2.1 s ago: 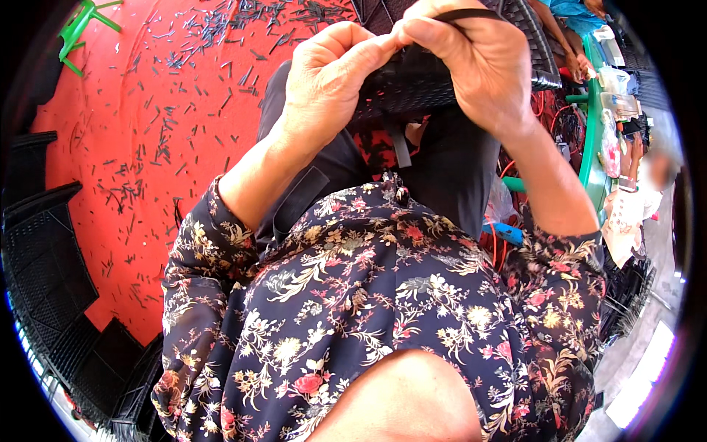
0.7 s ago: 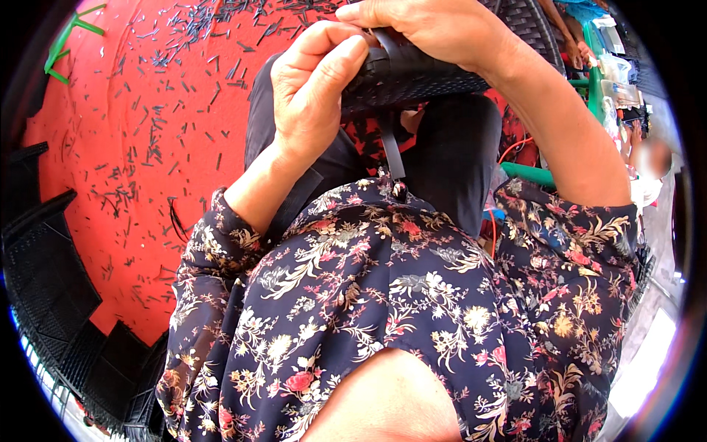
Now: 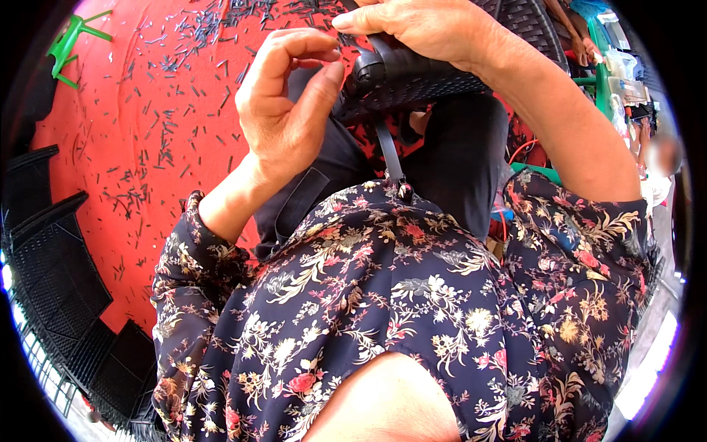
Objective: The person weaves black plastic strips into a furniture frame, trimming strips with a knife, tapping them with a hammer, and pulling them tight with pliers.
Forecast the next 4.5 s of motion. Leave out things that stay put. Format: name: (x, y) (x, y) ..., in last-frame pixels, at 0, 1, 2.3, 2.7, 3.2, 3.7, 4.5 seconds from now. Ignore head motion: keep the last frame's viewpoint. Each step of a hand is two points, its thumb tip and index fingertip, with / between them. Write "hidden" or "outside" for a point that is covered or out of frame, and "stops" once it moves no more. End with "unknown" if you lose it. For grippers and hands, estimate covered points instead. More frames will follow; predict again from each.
black woven furniture frame: (442, 66) (439, 41) (439, 67) (446, 62) (442, 62) (438, 70) (427, 48)
black plastic weaving strip: (378, 42) (414, 9) (355, 33) hidden hidden hidden hidden
left hand: (336, 65)/(333, 40) (381, 35)/(378, 60) (358, 80)/(377, 22) (384, 64)/(405, 24) (366, 61)/(387, 23) (346, 58)/(360, 22) (334, 53)/(344, 22)
right hand: (338, 25)/(378, 37) outside (368, 42)/(365, 41) (371, 30)/(365, 33) (376, 35)/(339, 24) (368, 36)/(349, 36) (348, 13)/(328, 20)

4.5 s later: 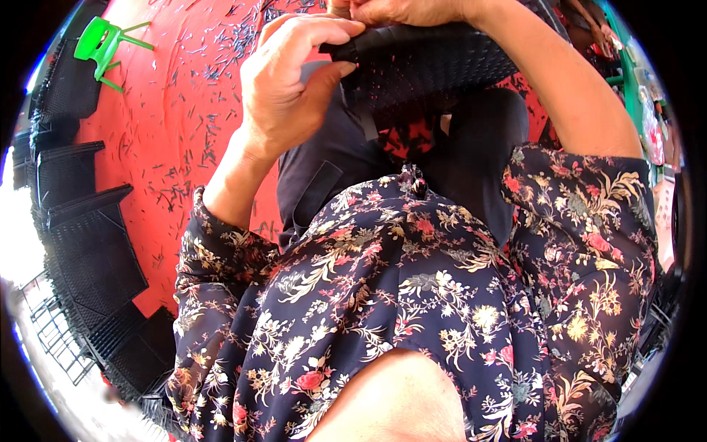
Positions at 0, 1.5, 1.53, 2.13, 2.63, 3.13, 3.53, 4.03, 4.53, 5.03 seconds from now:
black woven furniture frame: (431, 53) (441, 52) (440, 52) (435, 60) (442, 56) (453, 41) (454, 40) (450, 56) (439, 62) (457, 48)
left hand: (346, 64)/(347, 37) (374, 79)/(377, 58) (375, 79)/(377, 59) (375, 86)/(382, 64) (374, 75)/(377, 53) (393, 60)/(394, 36) (391, 64)/(382, 45) (375, 78)/(359, 65) (370, 82)/(351, 56) (389, 73)/(355, 49)
right hand: (359, 27)/(342, 34) (379, 57)/(370, 52) (379, 58)/(371, 53) (376, 62)/(370, 59) (379, 66)/(369, 69) (396, 46)/(387, 50) (394, 54)/(382, 57) (377, 73)/(370, 73) (372, 69)/(358, 73) outside

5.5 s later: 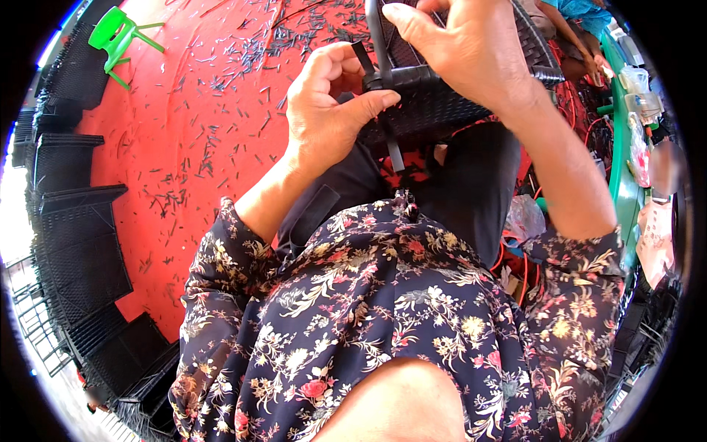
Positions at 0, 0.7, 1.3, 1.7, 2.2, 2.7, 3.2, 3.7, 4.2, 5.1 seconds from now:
black woven furniture frame: (436, 77) (449, 75) (451, 91) (454, 94) (447, 101) (443, 92) (466, 85) (466, 81) (461, 87) (473, 85)
black plastic weaving strip: (377, 33) (438, 9) (413, 77) (432, 52) (398, 63) (411, 71) (391, 66) (372, 64) (379, 57) (392, 43)
left hand: (396, 101)/(358, 54) (419, 90)/(394, 61) (422, 111)/(397, 82) (422, 106)/(393, 76) (413, 99)/(382, 73) (416, 99)/(387, 75) (426, 103)/(395, 88) (421, 106)/(389, 86) (409, 106)/(403, 78) (413, 99)/(401, 70)
right hand: (390, 10)/outside (416, 26)/(443, 57) (382, 55)/(420, 55) (411, 58)/(440, 64) (373, 55)/(431, 50) (381, 38)/(436, 51) (328, 37)/(364, 21) (348, 63)/(364, 55) (359, 71)/(360, 65) (396, 58)/(379, 52)

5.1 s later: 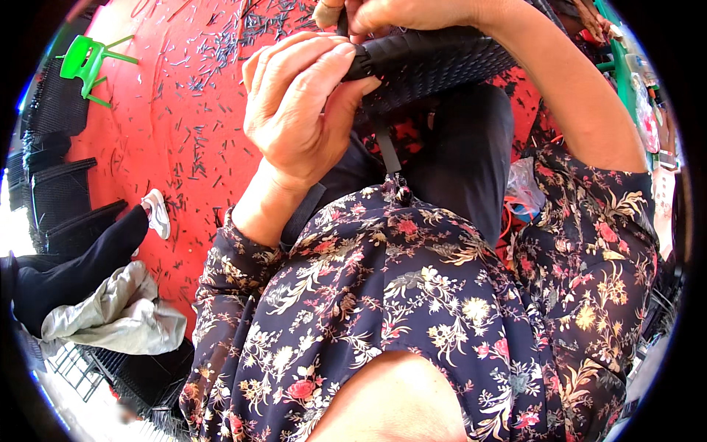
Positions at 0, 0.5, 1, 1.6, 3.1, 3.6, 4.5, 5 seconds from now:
black woven furniture frame: (436, 53) (434, 53) (431, 40) (435, 49) outside outside outside (386, 49)
black plastic weaving strip: (342, 22) (325, 19) outside (347, 25) hidden hidden hidden hidden
left hand: (372, 79)/(351, 50) (365, 80)/(345, 49) (368, 79)/(358, 44) (361, 81)/(348, 51) (352, 105)/(340, 86) (357, 111)/(351, 80) (332, 82)/(324, 71) (309, 100)/(303, 66)
right hand: (349, 38)/(331, 34) (339, 6)/(325, 2) outside (354, 17)/(329, 26) (337, 76)/(339, 57) (346, 78)/(341, 68) (335, 77)/(323, 68) (330, 91)/(326, 80)

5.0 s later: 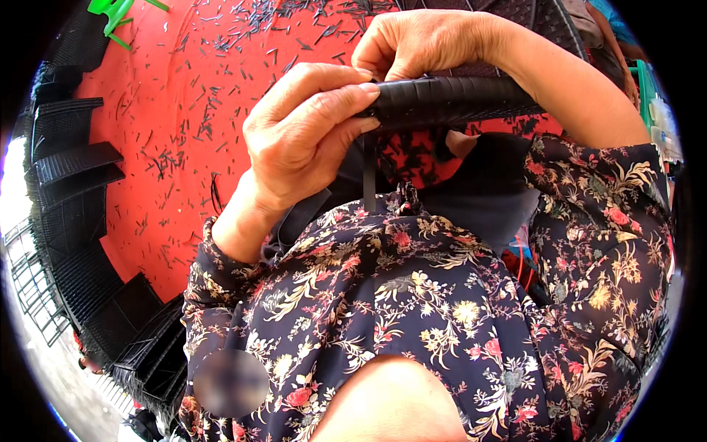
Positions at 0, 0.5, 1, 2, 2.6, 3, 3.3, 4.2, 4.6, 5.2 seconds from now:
black woven furniture frame: (464, 88) (457, 95) (458, 90) (432, 100) (452, 88) (471, 3) (472, 78) (468, 100) (476, 93) (451, 92)
black plastic weaving strip: hidden hidden hidden (326, 77) (347, 44) hidden hidden hidden hidden hidden
left hand: (371, 118)/(376, 85) (367, 124)/(369, 95) (365, 114)/(365, 82) (335, 113)/(329, 89) (349, 96)/(348, 69) (365, 19)/outside (375, 75)/(380, 50) (417, 71)/(443, 52) (412, 81)/(431, 60) (382, 72)/(400, 53)
right hand: (392, 110)/(390, 94) (392, 110)/(386, 106) (388, 100)/(379, 101) (341, 97)/(329, 101) (369, 52)/(357, 47) (402, 8)/outside (404, 78)/(429, 39) (446, 67)/(459, 50) (449, 83)/(455, 41) (416, 70)/(429, 50)

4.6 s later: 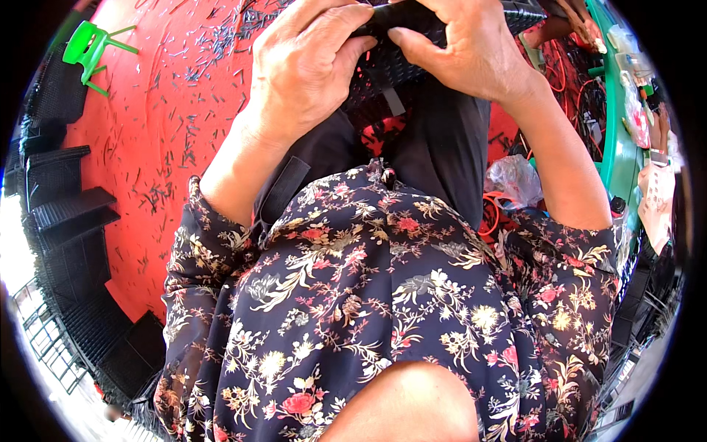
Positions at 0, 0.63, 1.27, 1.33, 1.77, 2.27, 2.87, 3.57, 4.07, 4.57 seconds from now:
black woven furniture frame: (425, 33) (403, 40) (416, 34) (411, 33) (415, 56) (410, 67) (398, 77) (403, 83) stops
black plastic weaving strip: hidden hidden hidden hidden (337, 50) (326, 69) hidden hidden hidden hidden
left hand: (363, 37)/(372, 10) (335, 39)/(346, 14) (340, 54)/(345, 23) (335, 56)/(340, 24) (345, 96)/(341, 54) (339, 120)/(335, 86) (339, 130)/(335, 93) (341, 139)/(332, 102) (340, 141)/(334, 101) (337, 138)/(332, 107)
right hand: (400, 34)/outside (366, 30)/(372, 7) (368, 7)/(334, 3) (360, 20)/(326, 23) (351, 45)/(337, 48) (341, 75)/(325, 76) (340, 100)/(327, 103) (369, 103)/(330, 110) (365, 112)/(343, 114) (354, 108)/(328, 120)

